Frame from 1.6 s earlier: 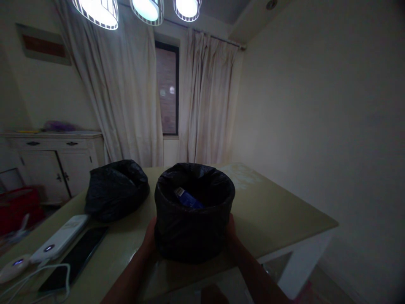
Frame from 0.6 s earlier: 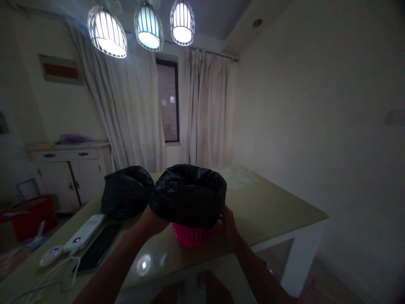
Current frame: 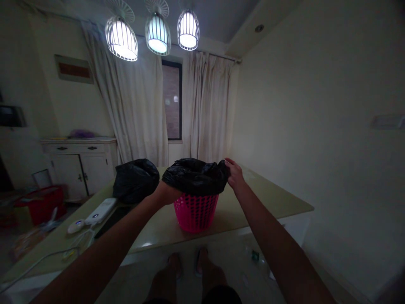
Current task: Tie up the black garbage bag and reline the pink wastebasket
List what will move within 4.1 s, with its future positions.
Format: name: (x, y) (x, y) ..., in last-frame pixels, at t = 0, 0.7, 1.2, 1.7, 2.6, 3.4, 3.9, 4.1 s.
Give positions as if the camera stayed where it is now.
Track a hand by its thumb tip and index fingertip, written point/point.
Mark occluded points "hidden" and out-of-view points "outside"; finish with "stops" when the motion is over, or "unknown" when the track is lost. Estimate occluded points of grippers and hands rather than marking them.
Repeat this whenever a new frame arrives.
black garbage bag with trash: (196, 176) (186, 176) (179, 174) (186, 172) (199, 174) (196, 182) (191, 176) (199, 178)
left hand: (184, 184)/(191, 181) (180, 183)/(185, 178) (179, 183)/(183, 177) (192, 181)/(194, 178) (176, 162)/(175, 164) (191, 164)/(192, 141) (179, 155)/(184, 161) (185, 163)/(183, 165)
right hand: (222, 161)/(226, 160) (205, 168)/(206, 164) (194, 156)/(197, 153) (192, 141)/(188, 135) (234, 157)/(222, 156) (185, 180)/(184, 164) (205, 184)/(203, 177) (225, 168)/(222, 165)

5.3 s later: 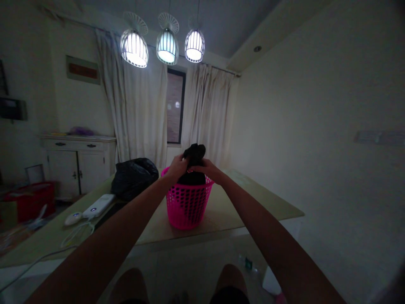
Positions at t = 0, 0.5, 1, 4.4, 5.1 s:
black garbage bag with trash: (193, 171) (191, 174) (185, 173) (233, 170) (222, 198)
right hand: (189, 169)/(189, 167) (193, 164)/(196, 160) (188, 164)/(184, 171) (252, 160)/(254, 159) (222, 206)/(224, 201)

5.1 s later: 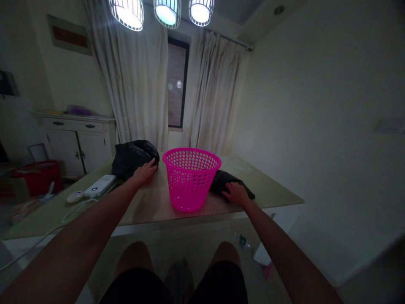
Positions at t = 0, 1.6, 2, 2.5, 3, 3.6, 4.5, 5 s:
black garbage bag with trash: (228, 184) (240, 186) stops
empty black garbage bag: (134, 159) hidden (166, 110) (198, 145) (195, 154) (193, 158) (193, 177) (192, 181)
right hand: (223, 191)/(226, 187) (232, 181)/(231, 179) (211, 146)/(219, 139) (218, 149)/(217, 146) (221, 167)/(217, 160) (220, 177)/(215, 169) unknown

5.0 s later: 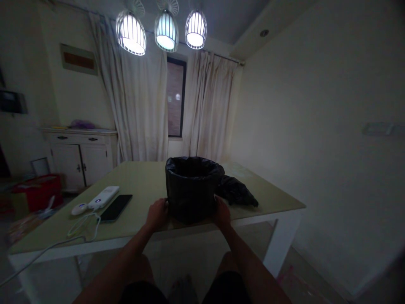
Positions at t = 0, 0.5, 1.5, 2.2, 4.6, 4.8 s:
right hand: (213, 207)/(214, 197) (212, 213)/(213, 203) (213, 215)/(212, 203) (213, 215)/(213, 203) (190, 181)/(187, 179) (207, 157)/(215, 159)

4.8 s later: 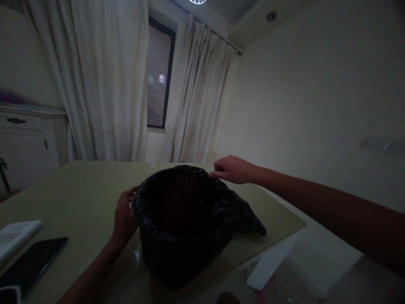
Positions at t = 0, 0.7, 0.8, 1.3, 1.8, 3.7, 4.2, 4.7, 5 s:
black garbage bag with trash: (247, 218) (247, 218) (247, 218) (247, 218) (247, 218) (243, 211) (247, 199) (291, 114) (223, 126)
empty black garbage bag: (184, 225) (189, 216) (190, 212) (179, 163) (166, 163) (107, 197) stops
left hand: (138, 195)/(141, 192) (155, 193)/(155, 197) (158, 185)/(157, 192) (99, 100)/(113, 131) (136, 152)/(144, 154) unknown
right hand: (209, 175)/(220, 176) (223, 165)/(237, 175) (222, 160)/(236, 171) (216, 116)/(213, 122) (173, 85)/(175, 91) (227, 214)/(223, 210) (260, 183)/(256, 179) (338, 93)/(302, 121) (258, 132)/(250, 131)

